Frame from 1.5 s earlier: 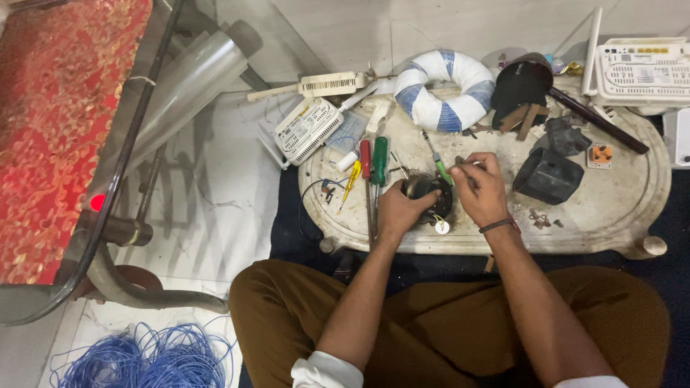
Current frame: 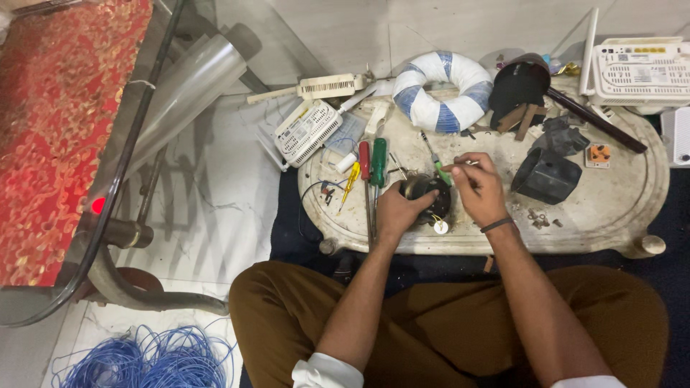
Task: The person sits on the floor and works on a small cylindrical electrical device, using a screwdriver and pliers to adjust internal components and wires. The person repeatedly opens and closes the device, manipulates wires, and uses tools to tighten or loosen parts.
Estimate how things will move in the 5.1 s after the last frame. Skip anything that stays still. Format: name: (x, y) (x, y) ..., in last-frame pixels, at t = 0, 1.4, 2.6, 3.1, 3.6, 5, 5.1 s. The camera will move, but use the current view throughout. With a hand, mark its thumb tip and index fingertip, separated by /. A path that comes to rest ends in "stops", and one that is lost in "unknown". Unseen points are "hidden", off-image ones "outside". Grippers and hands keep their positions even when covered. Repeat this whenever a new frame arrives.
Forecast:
left hand: (437, 194)/(415, 186) (438, 196)/(415, 187) (435, 195)/(414, 189) (433, 194)/(413, 188) (434, 193)/(414, 185) (426, 184)/(414, 184) (407, 174)/(414, 182)
right hand: (454, 170)/(447, 167) (453, 172)/(449, 172) (441, 181)/(435, 176) (439, 179)/(443, 179) (444, 178)/(447, 173) (438, 183)/(446, 179) (436, 183)/(445, 173)

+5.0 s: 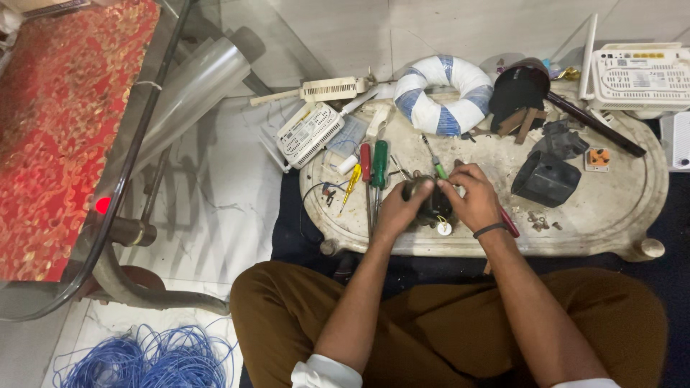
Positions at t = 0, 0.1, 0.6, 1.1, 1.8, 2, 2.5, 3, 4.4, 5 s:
black cylindrical motor with white capacitor: (431, 200) (432, 200) (433, 196) (436, 195) (447, 195) (454, 195) (453, 198) (454, 199) (458, 197) (455, 188)
left hand: (429, 185)/(417, 185) (410, 175)/(416, 184) (399, 186)/(409, 185) (406, 200)/(408, 188) (409, 198)/(404, 181) (410, 196)/(413, 177) (417, 207)/(421, 176) (410, 205)/(420, 176) (404, 191)/(403, 188) (387, 168)/(382, 157)
right hand: (440, 184)/(448, 180) (438, 184)/(448, 175) (430, 226)/(443, 166) (432, 223)/(440, 171) (449, 223)/(449, 172) (458, 221)/(455, 173) (458, 222)/(455, 177) (458, 223)/(456, 179) (466, 220)/(463, 177) (460, 211)/(462, 170)

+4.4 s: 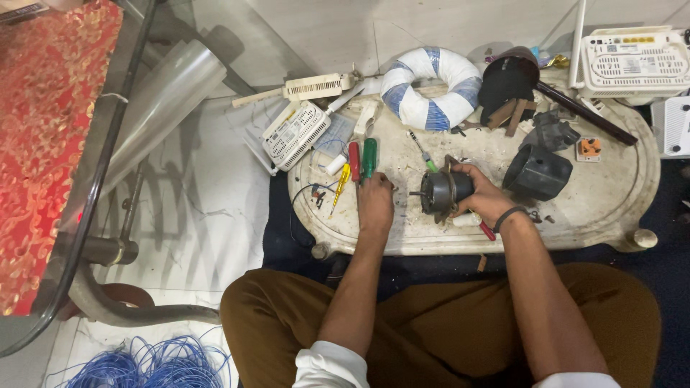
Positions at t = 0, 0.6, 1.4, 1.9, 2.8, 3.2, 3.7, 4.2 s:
black cylindrical motor with white capacitor: (445, 192) (441, 182) (464, 168) (453, 174) stops
long thin metal bolt: hidden (376, 170) (402, 159) (414, 168) (424, 167) stops
left hand: (390, 187)/(389, 184) (372, 164)/(367, 153) (388, 157)/(383, 141) (398, 162)/(396, 144) (421, 171)/(425, 157) (419, 171)/(417, 158) (422, 172)/(424, 150) (425, 173)/(414, 160)
right hand: (454, 215)/(449, 171) (447, 206)/(448, 163) (501, 156)/(458, 150) (489, 160)/(455, 153) (493, 160)/(458, 153) (495, 160)/(459, 155) (493, 160)/(455, 158) (489, 160)/(451, 161)

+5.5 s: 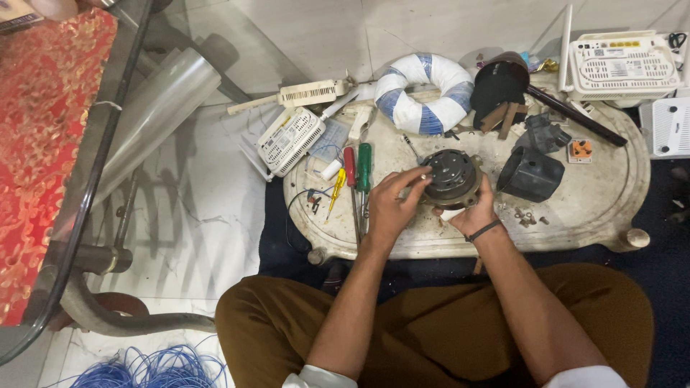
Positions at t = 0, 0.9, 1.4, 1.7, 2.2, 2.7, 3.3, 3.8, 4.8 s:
black cylindrical motor with white capacitor: (451, 179) (452, 177) (456, 174) (438, 176) (407, 168) (413, 184) (410, 182) (405, 179) (378, 164)
left hand: (429, 182)/(428, 169) (429, 183)/(430, 169) (443, 215)/(434, 167) (440, 212)/(413, 166) (408, 185)/(386, 167) (399, 180)/(401, 198) (392, 177)/(405, 193) (381, 176)/(402, 188) (350, 169)/(374, 170)
right hand: (479, 167)/(444, 169) (484, 167)/(445, 166) (486, 166)/(448, 159) (472, 164)/(438, 164) (442, 186)/(425, 187) (428, 185)/(436, 204) (466, 159)/(450, 181) (452, 195)/(448, 181) (417, 210)/(409, 188)

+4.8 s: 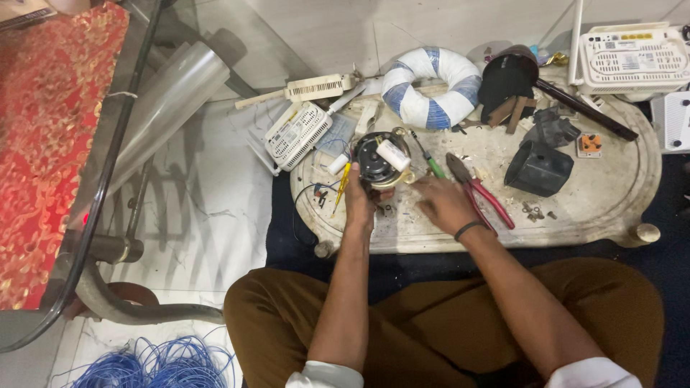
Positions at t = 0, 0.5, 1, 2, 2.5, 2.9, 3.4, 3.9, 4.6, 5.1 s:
black cylindrical motor with white capacitor: (381, 161) (402, 169) (437, 186) (430, 186) (425, 189) (433, 192) (435, 188) (436, 189) (378, 167) (396, 172)
left hand: (353, 166)/(377, 166) (376, 168)/(390, 171) (415, 183)/(422, 192) (408, 184)/(418, 195) (400, 183)/(417, 193) (412, 185)/(420, 195) (411, 178)/(425, 197) (414, 179)/(421, 194) (343, 163)/(369, 153) (362, 170)/(379, 161)
right hand: (420, 206)/(412, 184) (415, 210)/(402, 207) (458, 168)/(458, 161) (461, 165)/(462, 159) (461, 165)/(460, 159) (458, 168)/(458, 161) (457, 168)/(458, 161) (459, 168)/(462, 162) (467, 162)/(471, 153) (424, 195)/(421, 178)

